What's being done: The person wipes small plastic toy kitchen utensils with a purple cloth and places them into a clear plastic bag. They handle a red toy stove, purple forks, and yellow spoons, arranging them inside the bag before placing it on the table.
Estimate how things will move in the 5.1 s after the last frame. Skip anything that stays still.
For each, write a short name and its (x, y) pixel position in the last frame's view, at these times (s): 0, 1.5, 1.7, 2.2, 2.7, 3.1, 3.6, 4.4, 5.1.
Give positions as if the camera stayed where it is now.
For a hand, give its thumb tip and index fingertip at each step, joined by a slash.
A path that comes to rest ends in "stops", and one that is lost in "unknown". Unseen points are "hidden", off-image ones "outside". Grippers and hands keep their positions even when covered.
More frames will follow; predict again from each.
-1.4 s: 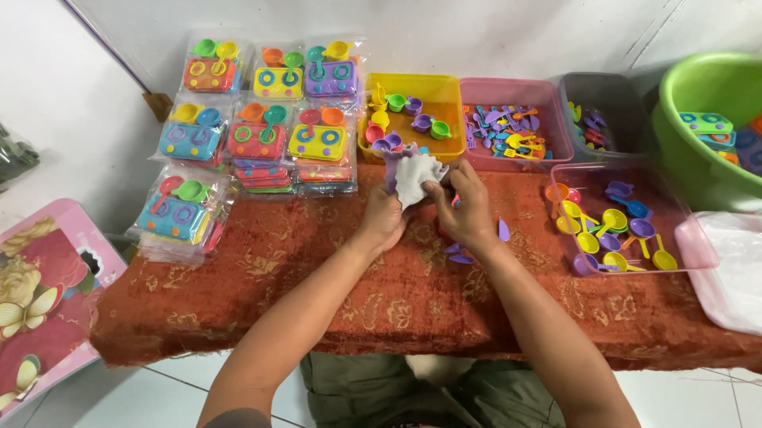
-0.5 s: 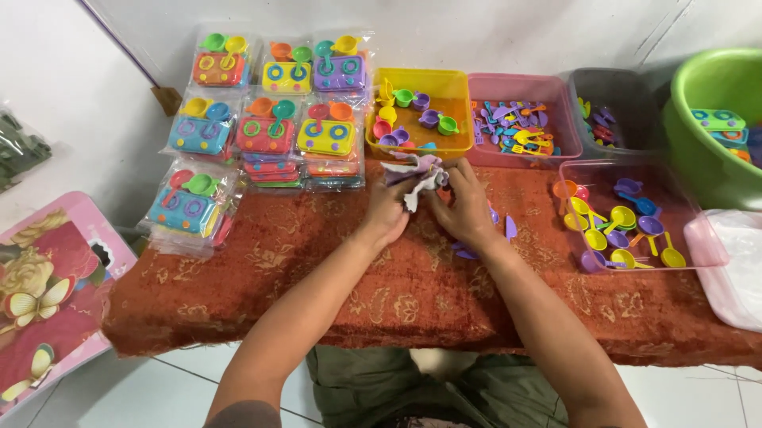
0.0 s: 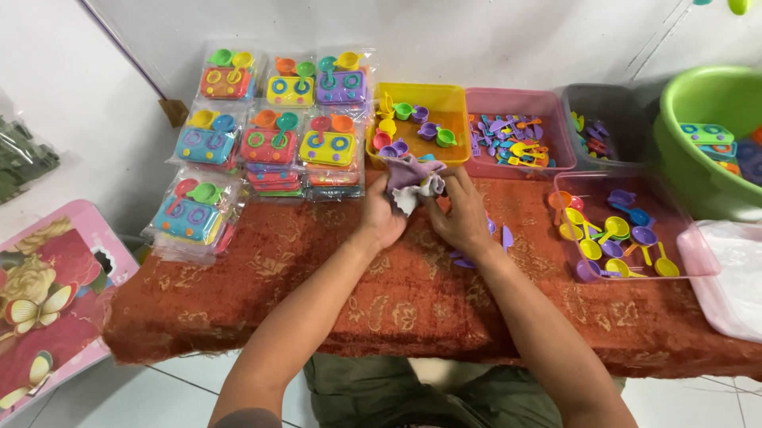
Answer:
purple and white cloth: (413, 181) (422, 180) (426, 181) (423, 187) (426, 187) (432, 185) (429, 182) (427, 181) (439, 187)
left hand: (398, 163)/(406, 164) (422, 183)/(424, 168) (424, 182)/(427, 172) (429, 182)/(427, 174) (430, 175)/(433, 170) (430, 177)/(439, 170) (425, 174)/(429, 167) (418, 188)/(422, 173) (438, 199)/(434, 179)
right hand: (423, 193)/(436, 194) (437, 186)/(436, 186) (440, 189)/(435, 185) (438, 189)/(439, 193) (430, 192)/(445, 202) (436, 192)/(447, 200) (438, 193)/(441, 190) (434, 194)/(433, 187) (451, 182)/(444, 182)

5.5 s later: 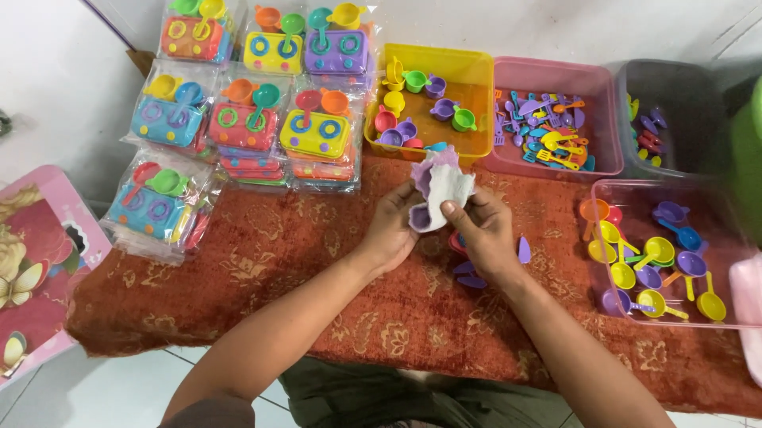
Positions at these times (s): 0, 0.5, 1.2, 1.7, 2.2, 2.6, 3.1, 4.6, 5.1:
purple and white cloth: (439, 188) (434, 195) (430, 196) (432, 194) (427, 198) (427, 198) (431, 182) (432, 193) (443, 194)
left hand: (432, 191)/(435, 182) (435, 194)/(441, 179) (432, 190)/(437, 184) (431, 186)/(442, 179) (423, 176)/(439, 175) (413, 173)/(432, 178) (422, 179)/(424, 167) (432, 194)/(426, 183) (448, 215)/(437, 183)
right hand: (443, 205)/(444, 191) (433, 209)/(454, 217) (433, 209)/(456, 222) (437, 212)/(454, 219) (442, 209)/(443, 210) (442, 210)/(440, 211) (457, 197)/(451, 194) (435, 216)/(442, 208) (455, 199)/(448, 191)

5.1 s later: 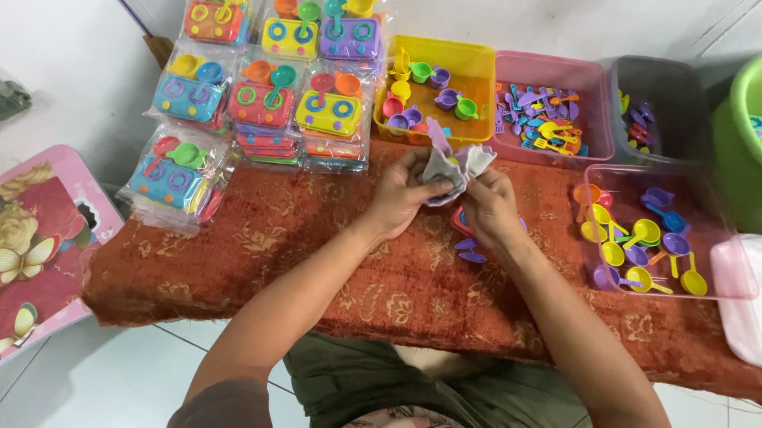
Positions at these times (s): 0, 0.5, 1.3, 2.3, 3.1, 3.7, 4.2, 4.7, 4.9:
purple and white cloth: (451, 165) (442, 160) (456, 163) (436, 170) (470, 165) (441, 145) (460, 135) (529, 91) (562, 64)
yellow toy pot: hidden hidden (467, 168) (515, 240) stops
orange toy ladle: (587, 194) (587, 194) (587, 194) (587, 194) (599, 153) (454, 150) (466, 154) hidden hidden
left hand: (456, 182)/(446, 153) (449, 164)/(443, 159) (461, 175)/(458, 163) (424, 160)/(426, 150) (458, 162)/(468, 153) (450, 155)/(446, 147) (480, 154)/(474, 166) (520, 85)/(536, 48) (549, 67)/(575, 6)
right hand: (462, 171)/(455, 164) (446, 182)/(446, 171) (480, 169)/(483, 140) (621, 193)/(628, 179) (605, 150)/(612, 135) (478, 172)/(486, 157) (491, 164)/(490, 164) (568, 80)/(569, 77) (602, 46)/(605, 40)

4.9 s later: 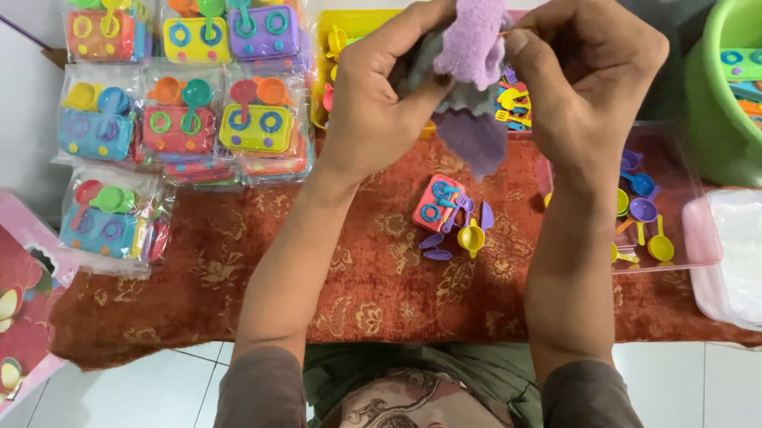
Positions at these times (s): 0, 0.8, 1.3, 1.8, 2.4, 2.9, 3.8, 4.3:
purple and white cloth: (467, 77) (411, 40) (451, 94) (457, 40) (459, 108) (361, 184) (387, 191) (375, 202)
orange toy ladle: hidden hidden hidden outside (530, 54) (487, 199) stops
clear plastic bag: hidden hidden hidden hidden hidden hidden outside (649, 170)
left hand: (454, 78)/(466, 4) (405, 23)/(400, 18) (444, 90)/(477, 31) (451, 59)/outside (463, 100)/(450, 132) (378, 177)/(364, 183) (429, 181)/(420, 154) (532, 217)/(526, 138)
right hand: (517, 41)/(518, 35) (431, 62)/(440, 76) (499, 53)/(502, 46) (447, 77)/(448, 91) (524, 73)/(537, 54) (527, 221)/(527, 200) outside (715, 201)/(700, 200)

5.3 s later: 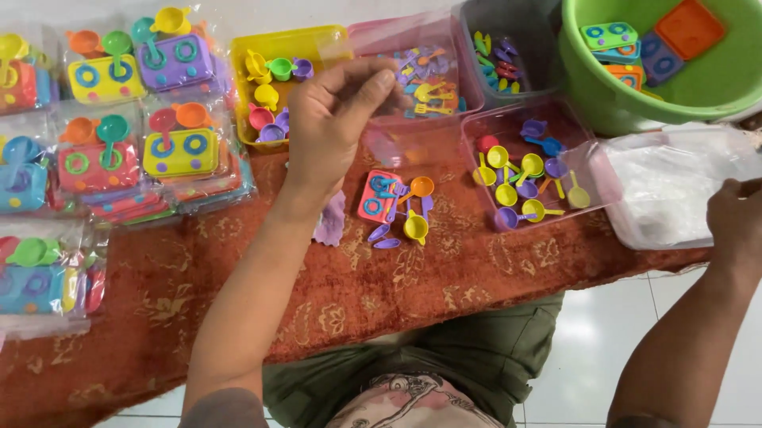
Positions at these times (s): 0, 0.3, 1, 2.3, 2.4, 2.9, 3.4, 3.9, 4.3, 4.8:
clear plastic bag: (405, 89) (388, 82) (326, 48) (347, 57) (349, 59) (372, 83) stops
red toy stove with blue burners: (380, 196) (380, 196) (363, 197) (335, 28) (346, 20) outside outside outside outside (372, 14)
left hand: (388, 87)/(392, 67) (357, 76)/(357, 35) (326, 75)/(315, 21) (327, 59)/outside (332, 65)/(322, 14) (355, 80)/(349, 50) (368, 84)/(365, 55) (364, 78)/(369, 61) (350, 69)/(359, 53) (350, 63)/(367, 50)

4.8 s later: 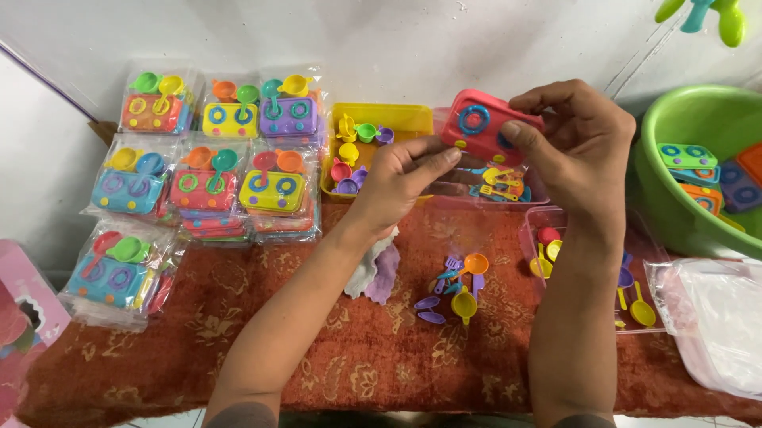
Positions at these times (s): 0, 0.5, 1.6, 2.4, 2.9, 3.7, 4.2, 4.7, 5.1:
clear plastic bag: (468, 178) (470, 174) (477, 166) (423, 166) (444, 165) (460, 180) (461, 179) (482, 149) (491, 148)
red toy stove with blue burners: (491, 130) (475, 172) (450, 227) (416, 210) (421, 225) (423, 237) (438, 246) (457, 218) (468, 211)
blue toy utensils: (446, 279) (446, 279) (446, 279) (446, 279) (457, 260) (513, 131) (477, 145) (499, 120) (517, 115)
left hand: (455, 159)/(470, 150) (454, 160)/(464, 143) (459, 168)/(410, 116) (420, 147)/(434, 129) (430, 154)/(444, 135) (468, 184)/(482, 171) (454, 171)/(471, 152) (457, 215)/(467, 151) (449, 217)/(473, 194)
right hand: (508, 130)/(523, 106) (499, 134)/(504, 119) (505, 128)/(517, 127) (454, 271)/(452, 262) (466, 263)/(457, 249) (534, 136)/(526, 111) (500, 117)/(551, 49) (513, 110)/(512, 99) (536, 100)/(525, 87)

